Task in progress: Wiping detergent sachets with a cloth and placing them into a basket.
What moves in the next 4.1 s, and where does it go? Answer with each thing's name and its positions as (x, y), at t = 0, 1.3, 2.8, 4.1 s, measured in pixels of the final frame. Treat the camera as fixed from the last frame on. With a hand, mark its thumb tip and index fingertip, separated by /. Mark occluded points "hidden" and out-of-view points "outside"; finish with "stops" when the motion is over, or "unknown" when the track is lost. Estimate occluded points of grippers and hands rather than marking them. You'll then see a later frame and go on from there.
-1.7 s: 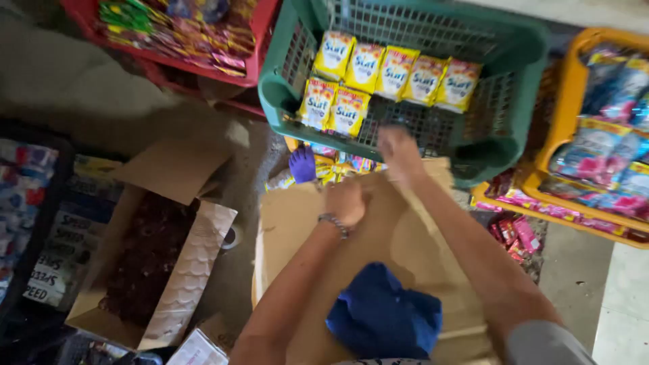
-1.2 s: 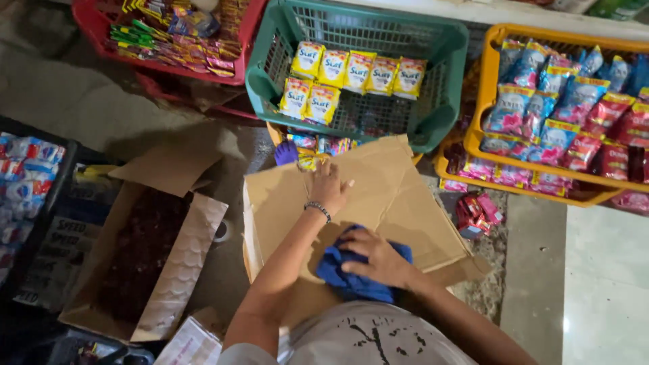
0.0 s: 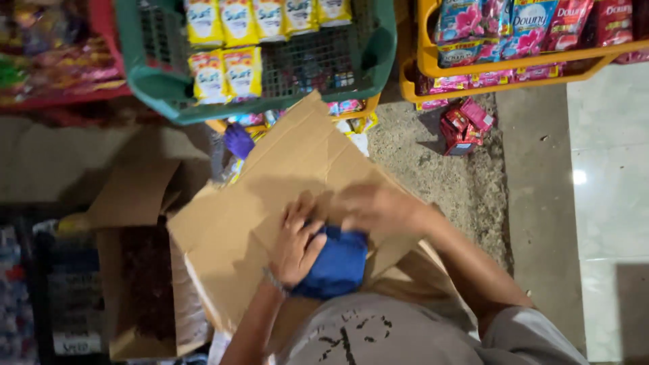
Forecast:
blue cloth: (333, 262) (319, 245) (335, 250) (263, 186)
bundle of yellow Surf sachets: hidden hidden (364, 110) (286, 192)
flattened cardboard sheet: (304, 218) (272, 195) (298, 199) (298, 199)
left hand: (323, 240)/(323, 216) (310, 237)/(302, 216) (325, 199)/(278, 171) (244, 186)/(277, 172)
right hand: (349, 229)/(337, 207) (329, 159)/(331, 131) (379, 97)/(398, 63) (279, 199)/(273, 172)

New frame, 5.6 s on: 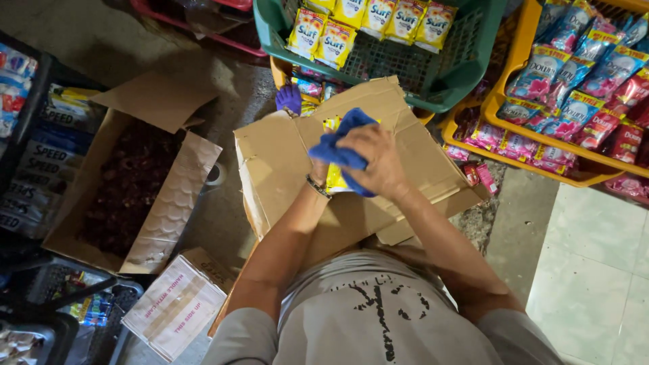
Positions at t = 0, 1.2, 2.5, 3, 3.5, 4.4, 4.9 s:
blue cloth: (347, 147) (391, 120) (404, 89) (346, 141) (326, 137) (388, 181) (405, 168)
bundle of yellow Surf sachets: (340, 162) (351, 150) (351, 152) (334, 155) (350, 171) (346, 151) (369, 156)
left hand: (325, 133)/(350, 128) (336, 137)/(364, 129) (327, 126)/(360, 125) (326, 127)/(356, 122) (338, 140)/(351, 136) (326, 127)/(360, 126) (349, 131)/(372, 135)
right hand: (343, 170)/(340, 144) (389, 101)/(398, 85) (422, 82)/(419, 66) (340, 161)/(342, 136) (334, 156)/(325, 133) (383, 185)/(382, 162) (404, 145)/(382, 131)

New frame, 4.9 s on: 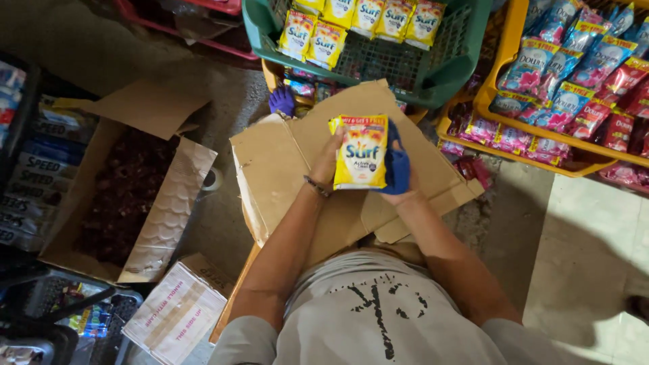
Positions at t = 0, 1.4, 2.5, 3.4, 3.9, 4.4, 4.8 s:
blue cloth: (396, 162) (348, 107) (387, 154) (342, 135) (376, 150) (395, 150) (405, 120)
bundle of yellow Surf sachets: (360, 152) (346, 152) (348, 143) (339, 165) (348, 139) (362, 145) (345, 149)
left hand: (339, 128)/(363, 131) (331, 131)/(356, 131) (331, 133)/(354, 126) (329, 137)/(351, 130) (326, 132)/(345, 119) (345, 134)/(350, 124) (319, 130)/(359, 124)
right hand: (395, 140)/(372, 127) (356, 122)/(348, 95) (390, 167)/(385, 142) (341, 159)/(345, 128) (378, 141)/(373, 130) (390, 146)/(388, 127) (395, 131)/(404, 105)

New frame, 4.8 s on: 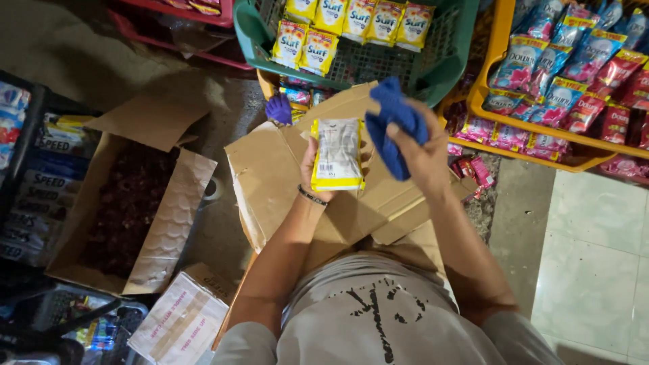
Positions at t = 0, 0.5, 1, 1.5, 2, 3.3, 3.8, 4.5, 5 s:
blue cloth: (393, 124) (322, 173) (344, 124) (377, 176) (329, 133) (333, 136) (379, 173) (394, 158) (409, 134)
bundle of yellow Surf sachets: (337, 154) (332, 139) (342, 164) (335, 154) (342, 171) (333, 170) (338, 154) (360, 155) (350, 151)
left hand: (311, 137)/(350, 130) (313, 136)/(346, 135) (324, 142)/(347, 137) (309, 133)/(340, 125) (319, 137)/(348, 131) (314, 136)/(340, 127) (308, 133)/(339, 125) (339, 136)/(359, 135) (324, 138)/(357, 133)
right hand: (384, 135)/(392, 109) (334, 198)/(316, 175) (347, 138)/(343, 116) (382, 183)/(371, 165) (334, 146)/(330, 123) (333, 156)/(332, 133) (374, 173)/(376, 159) (394, 149)/(377, 138) (404, 147)/(406, 119)

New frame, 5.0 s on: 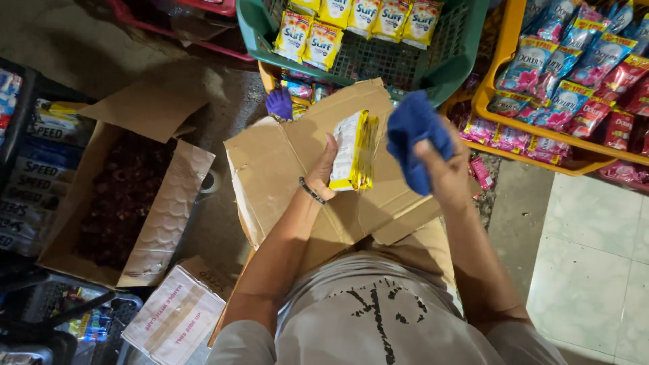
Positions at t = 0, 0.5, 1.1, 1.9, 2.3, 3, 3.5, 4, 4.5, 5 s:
blue cloth: (416, 137) (360, 118) (350, 161) (349, 130) (352, 141) (376, 138) (378, 144) (378, 186) (391, 171) (387, 167)
bundle of yellow Surf sachets: (354, 151) (352, 166) (343, 143) (340, 167) (333, 156) (331, 150) (349, 158) (351, 158) (354, 155) (347, 156)
left hand: (328, 137)/(362, 132) (339, 143)/(362, 141) (329, 137)/(359, 132) (327, 140)/(349, 137) (320, 134)/(345, 133) (313, 135)/(344, 136) (339, 140)/(353, 131) (341, 141)/(352, 141) (342, 143)/(349, 136) (326, 143)/(350, 136)
right hand: (410, 150)/(413, 121) (371, 138)/(364, 111) (360, 185)/(353, 160) (352, 150)/(351, 125) (355, 155)/(357, 134) (372, 144)/(376, 124) (377, 136)/(378, 123) (372, 187)/(378, 170) (397, 168)/(396, 156) (375, 168)/(380, 142)

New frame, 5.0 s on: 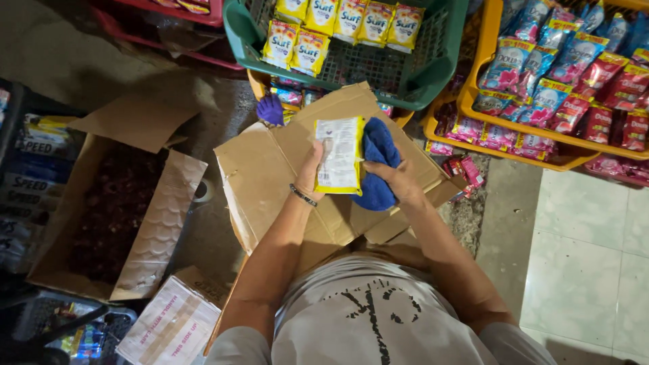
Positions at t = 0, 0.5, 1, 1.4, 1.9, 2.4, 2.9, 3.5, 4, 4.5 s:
blue cloth: (378, 164) (411, 129) (336, 144) (346, 127) (337, 124) (349, 127) (317, 184) (369, 119) (357, 217) (362, 219)
bundle of yellow Surf sachets: (339, 155) (343, 160) (340, 178) (346, 158) (331, 162) (331, 159) (328, 147) (337, 167) (312, 151) (357, 144)
left hand: (317, 144)/(342, 136) (335, 149)/(349, 141) (330, 147)/(350, 147) (310, 139)/(344, 136) (304, 144)/(335, 133) (294, 141)/(341, 137) (302, 140)/(331, 137) (312, 143)/(348, 144) (277, 140)/(319, 125) (340, 155)/(328, 131)
right hand: (366, 165)/(370, 140) (396, 128)/(405, 106) (330, 157)/(330, 133) (337, 135)/(343, 113) (340, 134)/(341, 107) (351, 121)/(356, 96) (330, 201)/(312, 172) (363, 134)/(369, 107) (365, 238)/(354, 205) (360, 151)/(359, 135)

